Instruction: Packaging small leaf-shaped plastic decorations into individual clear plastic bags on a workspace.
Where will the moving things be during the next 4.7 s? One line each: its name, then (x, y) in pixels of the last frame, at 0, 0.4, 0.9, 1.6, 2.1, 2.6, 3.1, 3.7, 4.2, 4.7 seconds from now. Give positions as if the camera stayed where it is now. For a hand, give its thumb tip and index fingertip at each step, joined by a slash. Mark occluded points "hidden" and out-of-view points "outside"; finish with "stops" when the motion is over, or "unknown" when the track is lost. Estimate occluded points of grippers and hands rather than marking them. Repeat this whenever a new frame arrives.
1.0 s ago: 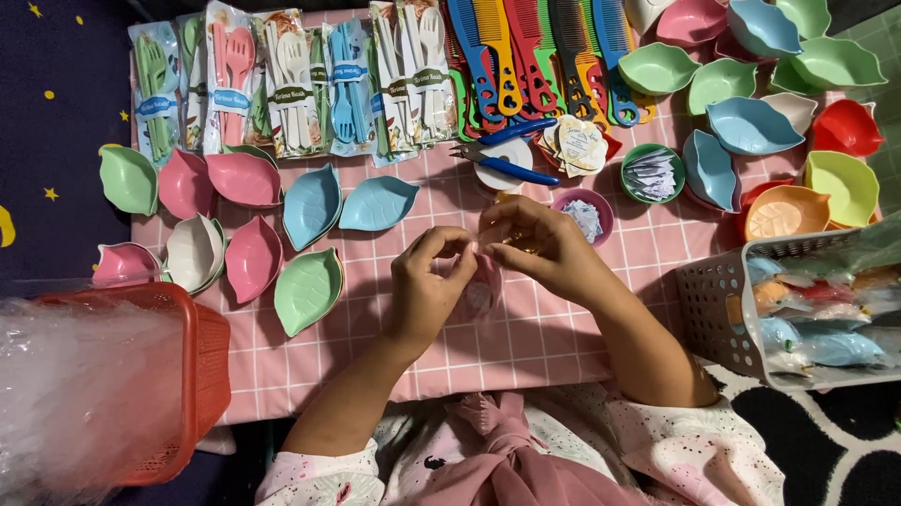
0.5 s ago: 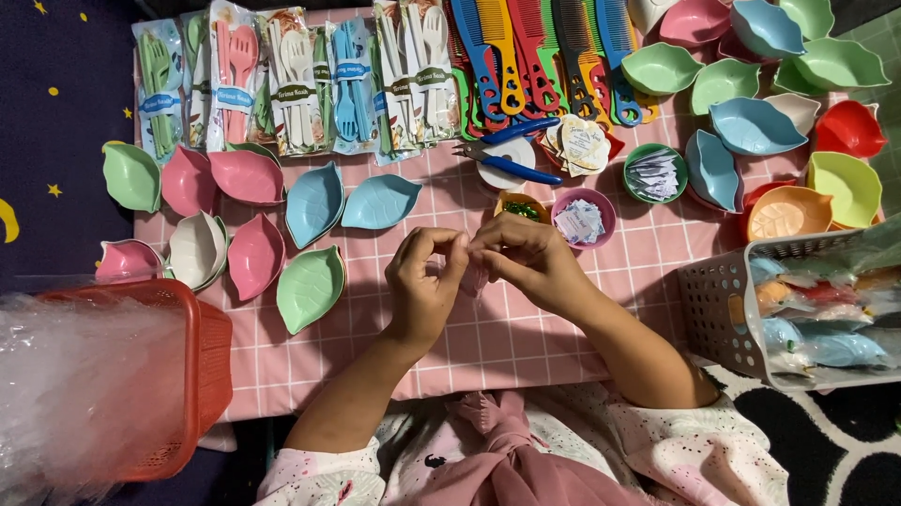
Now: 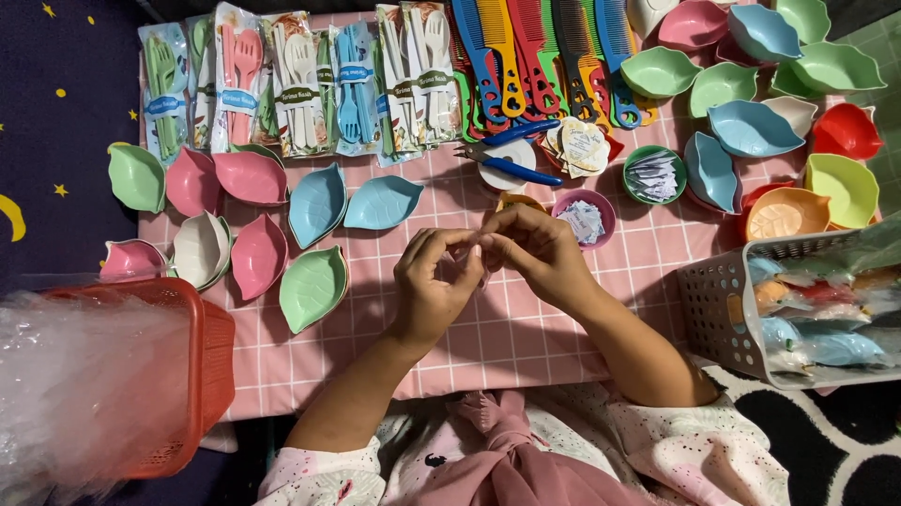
pink leaf-shaped dish in a clear plastic bag: (462, 264) (463, 265) (509, 297) (484, 289) (478, 284) (457, 265) (452, 260) stops
left hand: (475, 245)/(475, 239) (475, 249)/(474, 238) (485, 263)/(497, 247) (495, 252)/(517, 243) (480, 235)/(495, 243) (443, 205)/(462, 226) (429, 210)/(452, 231) (433, 213)/(456, 234) (432, 211)/(454, 234) (430, 213)/(450, 226)
right hand: (485, 237)/(478, 231) (483, 242)/(474, 225) (495, 252)/(489, 254) (495, 238)/(491, 237) (498, 221)/(490, 218) (513, 207)/(516, 201) (438, 272)/(452, 276) (436, 269)/(455, 279) (449, 271)/(460, 272) (541, 219)/(531, 218)

